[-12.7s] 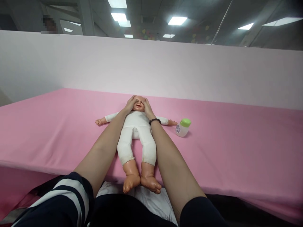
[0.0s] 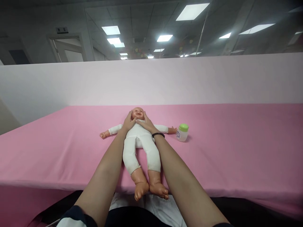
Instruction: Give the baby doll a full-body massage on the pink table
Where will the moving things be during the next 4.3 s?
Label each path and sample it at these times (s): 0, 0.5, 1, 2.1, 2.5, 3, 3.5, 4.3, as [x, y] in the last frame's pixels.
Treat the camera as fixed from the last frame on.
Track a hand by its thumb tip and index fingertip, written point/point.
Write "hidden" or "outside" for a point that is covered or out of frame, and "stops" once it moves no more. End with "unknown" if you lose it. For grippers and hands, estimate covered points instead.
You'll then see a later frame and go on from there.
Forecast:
small bottle with green cap: [183, 132] [183, 132] [183, 132] [176, 136] [177, 136] [160, 130] [154, 129] [156, 133]
left hand: [136, 118]/[132, 110] [129, 127]/[132, 123] [124, 127]/[124, 125] [136, 117]/[147, 120] [136, 117]/[147, 120] [138, 117]/[147, 120] [139, 118]/[147, 120] [139, 118]/[150, 121]
right hand: [136, 120]/[145, 111] [147, 123]/[145, 123] [167, 117]/[164, 114] [166, 134]/[161, 126] [170, 131]/[163, 124] [158, 117]/[161, 123] [154, 123]/[153, 123] [151, 120]/[150, 122]

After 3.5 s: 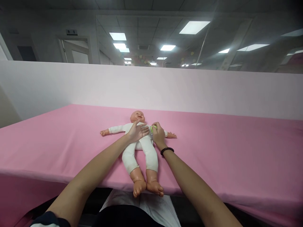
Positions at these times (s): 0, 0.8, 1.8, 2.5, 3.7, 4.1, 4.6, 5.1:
small bottle with green cap: [154, 132] [155, 136] [165, 138] [166, 136] stops
left hand: [140, 121]/[148, 123] [140, 121]/[150, 125] [138, 120]/[149, 125] [139, 117]/[149, 114] [139, 129]/[135, 125] [138, 131]/[142, 127] [138, 130]/[141, 131] [138, 130]/[138, 127]
right hand: [154, 127]/[153, 127] [151, 124]/[150, 126] [164, 128]/[162, 126] [136, 129]/[136, 116] [142, 130]/[144, 127] [139, 131]/[136, 127] [143, 130]/[139, 130] [141, 131]/[143, 125]

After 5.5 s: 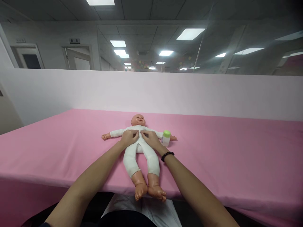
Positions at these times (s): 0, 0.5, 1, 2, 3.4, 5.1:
left hand: [138, 133]/[140, 135] [138, 132]/[135, 132] [139, 133]/[142, 130] [138, 133]/[141, 129] [138, 132]/[134, 136] [118, 123]/[119, 124]
right hand: [142, 133]/[138, 132] [141, 134]/[143, 129] [140, 135]/[137, 129] [140, 135]/[138, 129] [143, 133]/[145, 138] [161, 128]/[161, 127]

